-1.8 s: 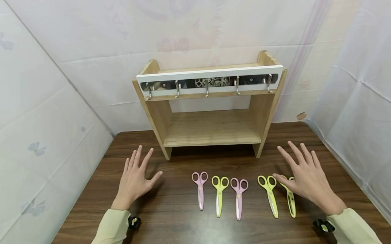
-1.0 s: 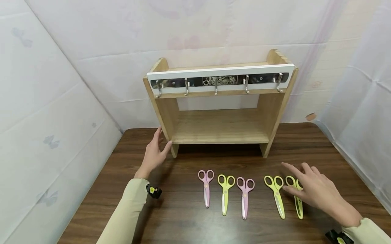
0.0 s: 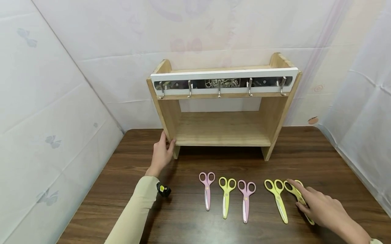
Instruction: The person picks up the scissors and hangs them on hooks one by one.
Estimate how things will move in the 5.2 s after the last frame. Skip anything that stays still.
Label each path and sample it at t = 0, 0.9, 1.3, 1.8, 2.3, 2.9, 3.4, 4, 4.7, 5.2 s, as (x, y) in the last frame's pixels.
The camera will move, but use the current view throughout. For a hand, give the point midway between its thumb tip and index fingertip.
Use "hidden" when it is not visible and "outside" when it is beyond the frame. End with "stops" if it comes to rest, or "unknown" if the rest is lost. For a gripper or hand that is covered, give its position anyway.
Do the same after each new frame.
yellow scissors: (299, 199) (305, 200) (303, 196) (306, 164) (303, 135) (296, 115) (290, 111) (287, 113) (278, 114) (276, 114)
right hand: (288, 193) (304, 203) (306, 203) (309, 171) (305, 140) (294, 120) (289, 116) (285, 119) (275, 122) (273, 124)

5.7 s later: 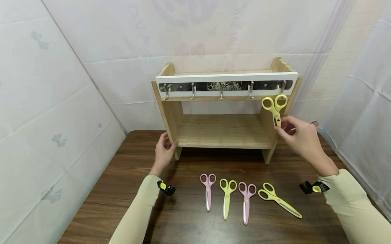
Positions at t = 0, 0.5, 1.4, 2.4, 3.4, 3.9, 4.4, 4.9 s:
yellow scissors: (277, 199) (277, 199) (277, 199) (278, 199) (273, 188) (277, 186) stops
right hand: (274, 127) (278, 129) (274, 171) (276, 202) (273, 191) (277, 189) (281, 191) (282, 189)

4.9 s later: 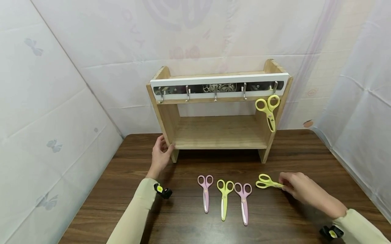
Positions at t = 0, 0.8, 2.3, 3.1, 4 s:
yellow scissors: (274, 184) (266, 148) (249, 118) (245, 118) (242, 117)
right hand: (278, 188) (271, 152) (250, 124) (244, 124) (239, 125)

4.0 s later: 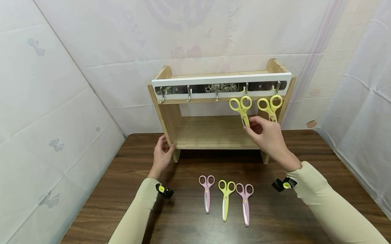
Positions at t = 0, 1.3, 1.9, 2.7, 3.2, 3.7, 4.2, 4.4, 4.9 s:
pink scissors: (246, 203) (246, 203) (246, 203) (246, 203) (246, 203) (245, 202) (245, 203) (248, 202) (255, 201)
right hand: (241, 125) (242, 126) (246, 143) (239, 181) (237, 196) (238, 203) (239, 203) (241, 204) (252, 200)

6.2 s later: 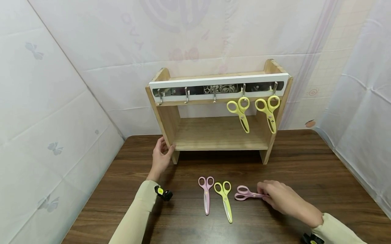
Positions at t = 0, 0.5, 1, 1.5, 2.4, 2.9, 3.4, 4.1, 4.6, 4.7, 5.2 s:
pink scissors: (253, 195) (253, 195) (253, 195) (257, 183) (243, 151) (230, 134) (223, 121) (222, 120) (219, 120) (218, 120) (216, 119)
right hand: (258, 198) (257, 198) (257, 198) (261, 186) (249, 153) (234, 138) (226, 128) (223, 128) (219, 129) (218, 129) (214, 128)

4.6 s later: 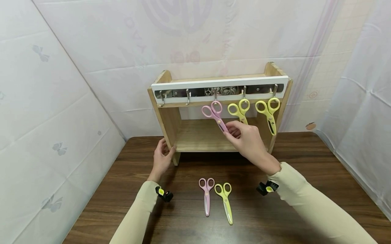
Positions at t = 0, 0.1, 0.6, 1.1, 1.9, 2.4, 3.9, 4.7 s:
yellow scissors: (225, 201) (225, 201) (225, 201) (225, 201) (225, 201) (225, 201) (226, 201) (237, 199)
right hand: (219, 130) (218, 130) (215, 129) (214, 130) (219, 138) (218, 169) (218, 207) (234, 202)

